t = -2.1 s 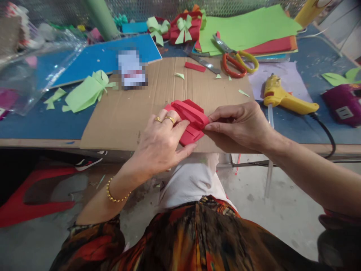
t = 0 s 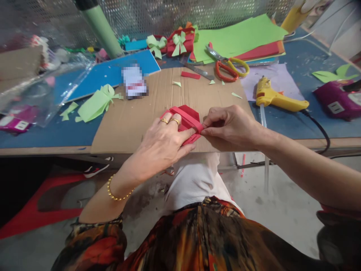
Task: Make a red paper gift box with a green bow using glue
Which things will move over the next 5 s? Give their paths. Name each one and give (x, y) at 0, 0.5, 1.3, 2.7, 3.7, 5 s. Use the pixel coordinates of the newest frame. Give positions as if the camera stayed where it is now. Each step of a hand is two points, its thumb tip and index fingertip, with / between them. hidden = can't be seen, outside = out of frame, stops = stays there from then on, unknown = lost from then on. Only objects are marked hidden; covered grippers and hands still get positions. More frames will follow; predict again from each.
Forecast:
red folded paper gift box: (186, 123) (186, 124) (181, 124) (182, 124) (182, 124) (188, 98)
left hand: (190, 142)/(190, 133) (191, 141)/(192, 132) (191, 143)/(187, 135) (189, 144)/(186, 135) (187, 143)/(185, 134) (181, 92)/(182, 83)
right hand: (200, 131)/(202, 134) (205, 128)/(196, 132) (205, 131)/(197, 139) (211, 127)/(197, 131) (208, 129)/(193, 132) (189, 79)/(180, 69)

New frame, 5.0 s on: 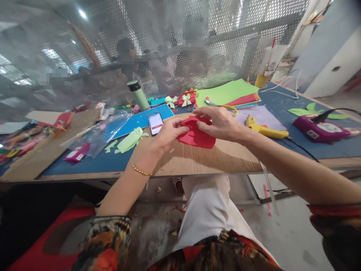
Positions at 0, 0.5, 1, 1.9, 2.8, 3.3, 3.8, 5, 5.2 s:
red folded paper gift box: (196, 133) (199, 127) (198, 133) (201, 137) (199, 137) (198, 137) (198, 138) (197, 132) (198, 132)
left hand: (191, 130)/(192, 124) (193, 122)/(195, 118) (191, 127)/(196, 123) (196, 129)/(200, 125) (193, 132)/(196, 123) (190, 129)/(195, 125) (192, 131)/(194, 122) stops
right hand: (196, 122)/(190, 117) (204, 121)/(200, 117) (205, 122)/(200, 123) (206, 130)/(205, 130) (202, 129)/(205, 132) (201, 131)/(202, 133) (202, 129)/(195, 127) (199, 131)/(201, 131) (203, 127)/(205, 130)

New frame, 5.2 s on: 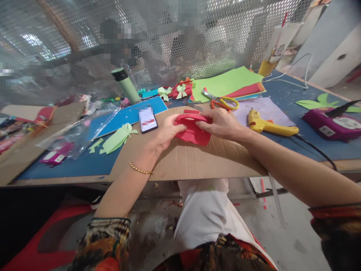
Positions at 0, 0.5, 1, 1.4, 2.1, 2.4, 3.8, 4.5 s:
red folded paper gift box: (193, 129) (194, 130) (192, 130) (194, 131) (195, 131) (195, 130) (190, 123) (197, 123)
left hand: (188, 129)/(190, 118) (189, 130)/(192, 119) (188, 127)/(189, 120) (191, 127)/(191, 121) (190, 126)/(193, 123) (188, 125)/(190, 118) (181, 120)/(181, 110) (191, 125)/(191, 117)
right hand: (198, 123)/(201, 127) (204, 124)/(206, 125) (197, 125)/(199, 127) (198, 126)/(197, 126) (200, 126)/(196, 124) (200, 125)/(197, 123) (196, 113)/(196, 113) (202, 119)/(197, 117)

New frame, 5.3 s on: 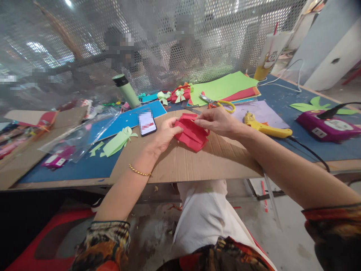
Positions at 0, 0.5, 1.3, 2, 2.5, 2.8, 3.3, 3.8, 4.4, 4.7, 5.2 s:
red folded paper gift box: (192, 132) (193, 136) (194, 139) (194, 136) (194, 136) (194, 135) (195, 138) (195, 137) (194, 135) (193, 139) (192, 141)
left hand: (185, 130)/(188, 122) (186, 132)/(190, 123) (187, 134)/(193, 124) (183, 136)/(191, 119) (191, 134)/(193, 117) (194, 132)/(193, 117) (196, 132)/(194, 122) (193, 131)/(192, 121) (197, 128)/(192, 117) (198, 129)/(194, 119) (196, 130)/(196, 117)
right hand: (191, 122)/(198, 128) (196, 127)/(192, 127) (190, 132)/(196, 127) (191, 132)/(195, 129) (190, 131)/(195, 128) (190, 132)/(195, 128) (192, 133)/(195, 130) (195, 125)/(199, 132) (187, 126)/(193, 131) (185, 130)/(194, 135) (189, 136)/(193, 138)

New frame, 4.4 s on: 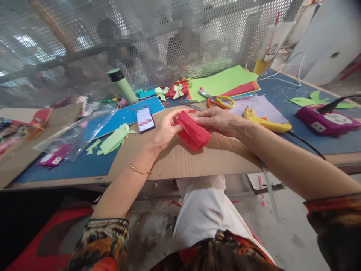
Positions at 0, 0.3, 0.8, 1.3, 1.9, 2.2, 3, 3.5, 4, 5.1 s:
red folded paper gift box: (193, 131) (192, 135) (191, 138) (190, 137) (189, 133) (189, 136) (189, 137) (184, 130) (178, 119) (184, 126)
left hand: (195, 124)/(190, 113) (196, 125)/(192, 115) (195, 126)/(195, 113) (193, 125)/(194, 113) (195, 126)/(193, 123) (195, 125)/(197, 124) (196, 126)/(196, 129) (192, 123)/(187, 118) (181, 109)/(171, 106) (187, 119)/(184, 113)
right hand: (185, 122)/(191, 127) (184, 126)/(193, 131) (187, 132)/(191, 135) (185, 136)/(193, 133) (186, 118)/(195, 128) (183, 123)/(193, 128) (182, 123)/(195, 127) (181, 116)/(194, 124) (180, 126)/(188, 132) (188, 136)/(196, 133)

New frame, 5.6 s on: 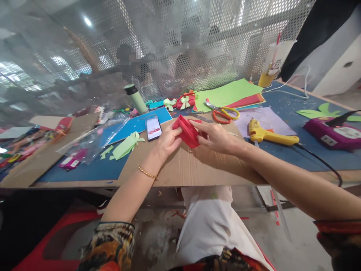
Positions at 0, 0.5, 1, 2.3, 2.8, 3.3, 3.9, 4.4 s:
left hand: (192, 126)/(188, 122) (190, 123)/(188, 120) (190, 123)/(187, 119) (190, 120)/(180, 121) (191, 120)/(181, 125) (192, 124)/(186, 126) (193, 130)/(194, 127) (198, 128)/(195, 123)
right hand: (198, 137)/(183, 126) (199, 136)/(185, 119) (200, 136)/(185, 120) (193, 128)/(195, 132) (189, 132)/(191, 134) (194, 128)/(191, 116) (198, 122)/(196, 114) (200, 120)/(196, 115)

